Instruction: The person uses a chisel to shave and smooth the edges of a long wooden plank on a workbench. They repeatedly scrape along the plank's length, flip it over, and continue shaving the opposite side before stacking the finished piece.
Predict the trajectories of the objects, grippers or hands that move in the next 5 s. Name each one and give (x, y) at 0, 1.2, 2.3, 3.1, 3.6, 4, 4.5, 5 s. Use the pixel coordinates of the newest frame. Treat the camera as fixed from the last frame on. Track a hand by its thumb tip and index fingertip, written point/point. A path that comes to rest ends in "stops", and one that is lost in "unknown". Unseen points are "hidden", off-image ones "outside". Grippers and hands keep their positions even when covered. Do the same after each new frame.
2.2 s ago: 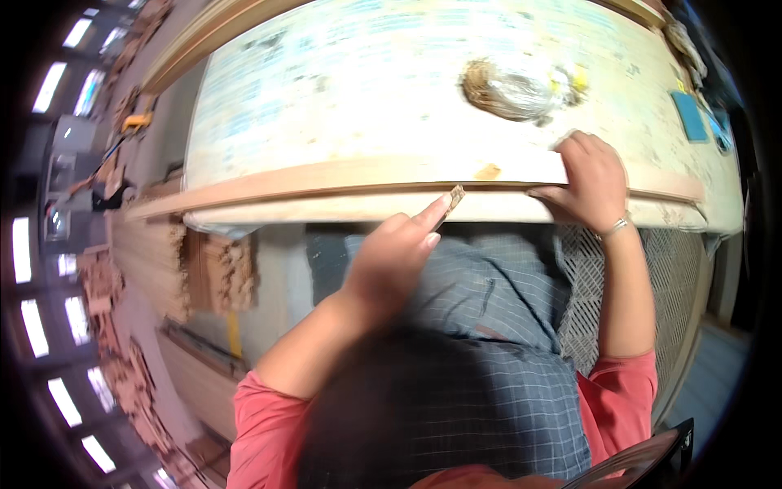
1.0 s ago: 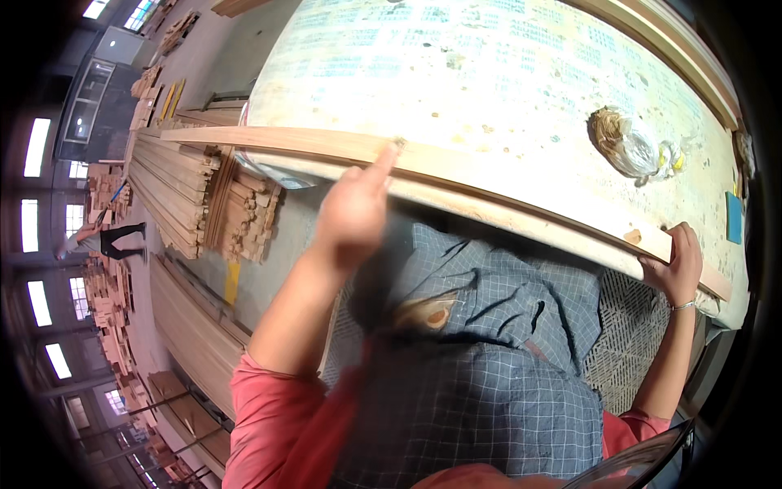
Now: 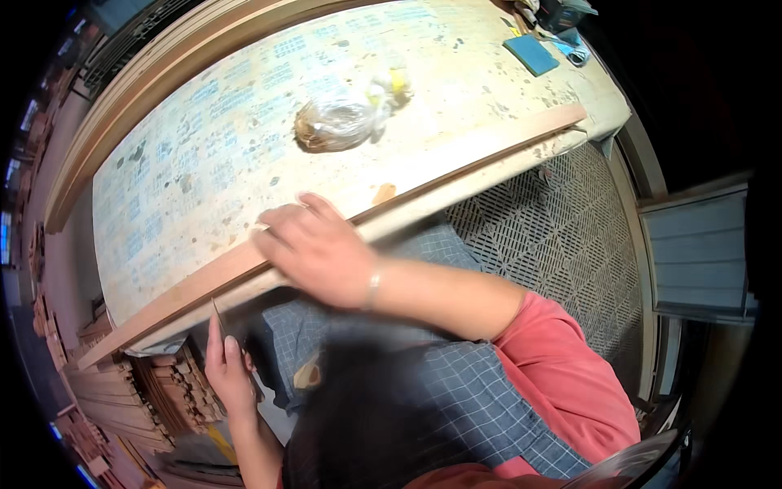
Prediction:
long wooden plank with filler patches: (287, 238) (255, 268) (255, 271) (271, 255) (278, 249) (279, 246) (283, 242) (286, 239)
putty knife with wooden handle: (220, 328) (188, 332) (181, 328) (154, 354) (156, 350) (154, 350) (150, 351) (150, 357)
left hand: (228, 338)/(213, 313) (198, 347)/(177, 327) (194, 342)/(184, 319) (165, 366)/(149, 349) (166, 363)/(152, 345) (160, 359)/(150, 339) (161, 361)/(149, 340) (159, 368)/(147, 347)
right hand: (286, 259)/(262, 232) (403, 209)/(380, 161) (390, 215)/(367, 178) (470, 173)/(484, 130) (487, 163)/(489, 128) (484, 164)/(492, 128) (483, 167)/(495, 130) (493, 161)/(497, 128)

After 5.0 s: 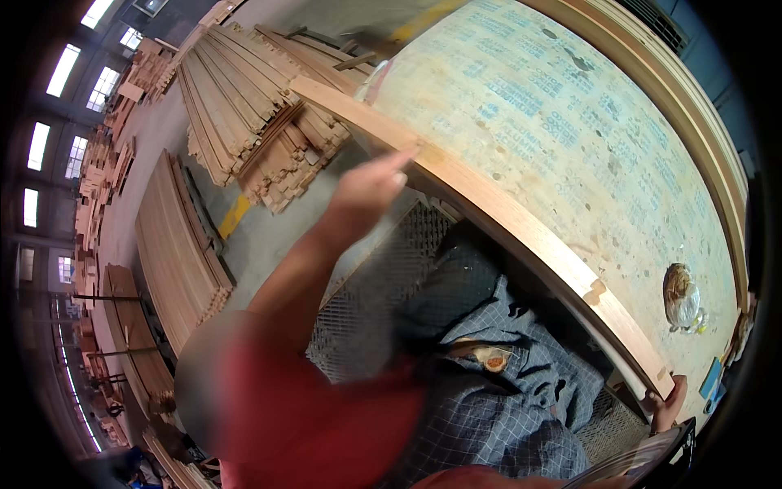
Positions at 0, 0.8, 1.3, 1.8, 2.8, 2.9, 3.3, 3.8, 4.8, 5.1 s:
long wooden plank with filler patches: (532, 238) (526, 231) (524, 228) (522, 231) (519, 218) (534, 228) (523, 207) (442, 224) (354, 200) (321, 156)
putty knife with wooden handle: (404, 163) (350, 133) (368, 147) (315, 109) (522, 117) (542, 106) stops
left hand: (395, 180)/(406, 150) (346, 139)/(352, 120) (353, 150)/(363, 128) (313, 113)/(318, 95) (574, 104)/(596, 90) (614, 153)/(625, 139) (536, 318)/(532, 330) (501, 290)/(513, 277) (342, 185)/(353, 180) (316, 140)/(329, 139)
right hand: (651, 396)/(668, 385) (652, 398)/(668, 388) (651, 399)/(666, 389) (649, 398)/(669, 379) (649, 393)/(668, 383) (648, 394)/(668, 385) (653, 382)/(666, 369) (560, 386)/(580, 374) (603, 376)/(608, 375) (578, 360)/(577, 362)

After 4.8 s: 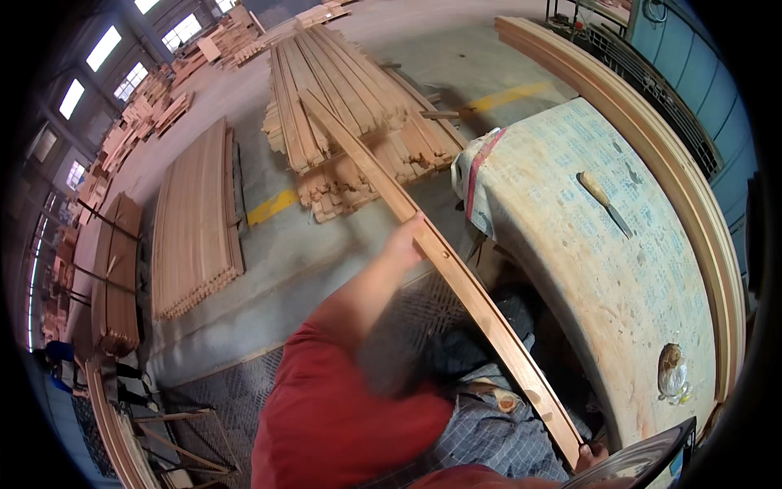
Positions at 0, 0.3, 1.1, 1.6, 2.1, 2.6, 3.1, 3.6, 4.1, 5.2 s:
long wooden plank with filler patches: (422, 232) (416, 182) (408, 161) (395, 163) (387, 146) (391, 123) (399, 103) (388, 87) (376, 82) hidden
left hand: (419, 215)/(427, 215) (410, 167)/(419, 172) (458, 221)/(466, 228) (465, 277)/(465, 282) (422, 224)/(423, 234) (418, 165)/(429, 175) (422, 166)/(432, 175) (405, 124)/(407, 127) (390, 113)/(393, 123) (539, 205)/(553, 190)
right hand: (584, 446)/(587, 448) (575, 418)/(570, 424) (541, 350)/(530, 356) (487, 343)/(482, 359) (488, 347)/(482, 350) (499, 347)/(490, 351) (496, 347)/(485, 356) (495, 339)/(483, 351) (500, 335)/(479, 345) (567, 372)/(567, 370)

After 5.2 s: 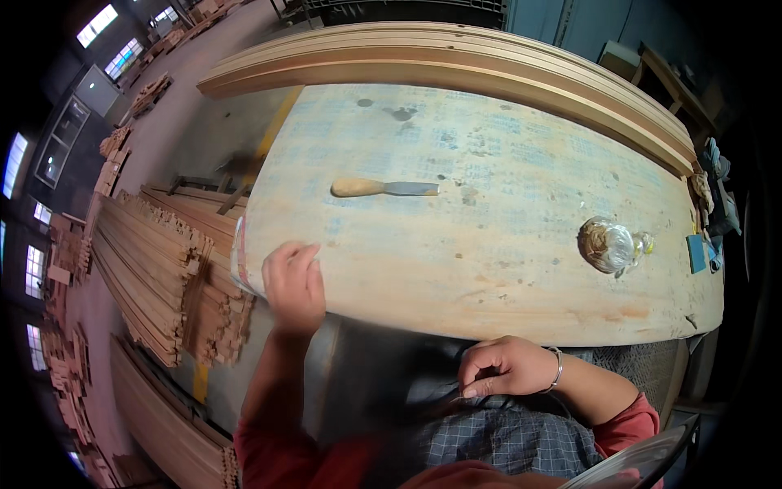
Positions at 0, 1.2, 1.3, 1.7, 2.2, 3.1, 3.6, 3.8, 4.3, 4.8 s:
putty knife with wooden handle: (382, 188) (372, 204) (373, 204) (371, 201) (338, 240) (428, 249) (476, 230) (462, 248) stops
long grooved wooden plank: (458, 73) (484, 79) (480, 76) (492, 88) (524, 281) (559, 272) (544, 268) (528, 267) (524, 185) (524, 185)
bundle of long wooden planks: (464, 51) (464, 51) (464, 51) (464, 51) (464, 51) (464, 51) (464, 51) (464, 51) (501, 112) (498, 118)
left hand: (315, 267)/(311, 244) (370, 216)/(369, 197) (370, 217)/(370, 197) (371, 212)/(368, 192) (356, 237)/(339, 220) (439, 273)/(445, 248) (505, 202)/(505, 184) (485, 99)/(481, 89) (452, 35)/(437, 44) (439, 50)/(433, 56)
right hand: (466, 397)/(468, 389) (583, 102)/(589, 87) (583, 102)/(593, 87) (602, 142)/(605, 114) (626, 335)/(637, 310) (629, 304)/(639, 280) (638, 325)/(641, 301) (625, 331)/(628, 301) (587, 59)/(590, 62) (575, 83)/(570, 87)

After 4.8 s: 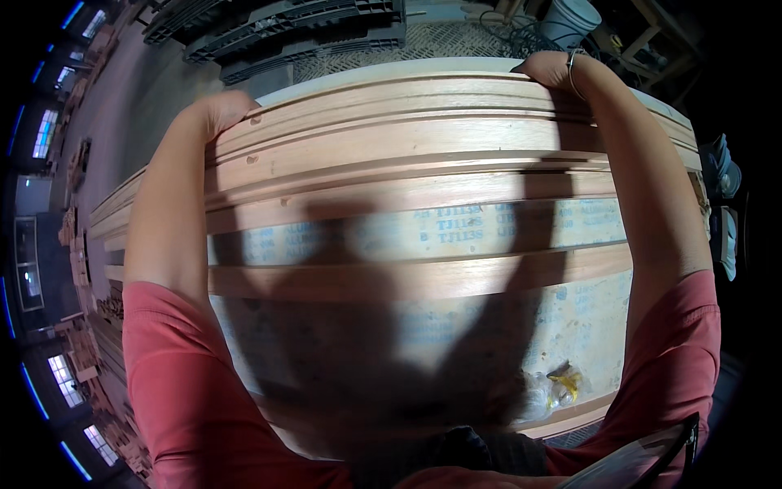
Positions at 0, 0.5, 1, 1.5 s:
long plain wooden plank: (415, 281) (387, 257) (380, 302) (377, 315)
bundle of long wooden planks: (403, 132) (380, 163) (370, 202) (357, 211)
left hand: (267, 121)/(267, 128) (245, 143)/(249, 152) (220, 170)/(226, 187) (245, 332)/(245, 312)
right hand: (514, 84)/(506, 85) (491, 87)/(509, 106) (486, 106)/(520, 118) (626, 138)/(615, 114)

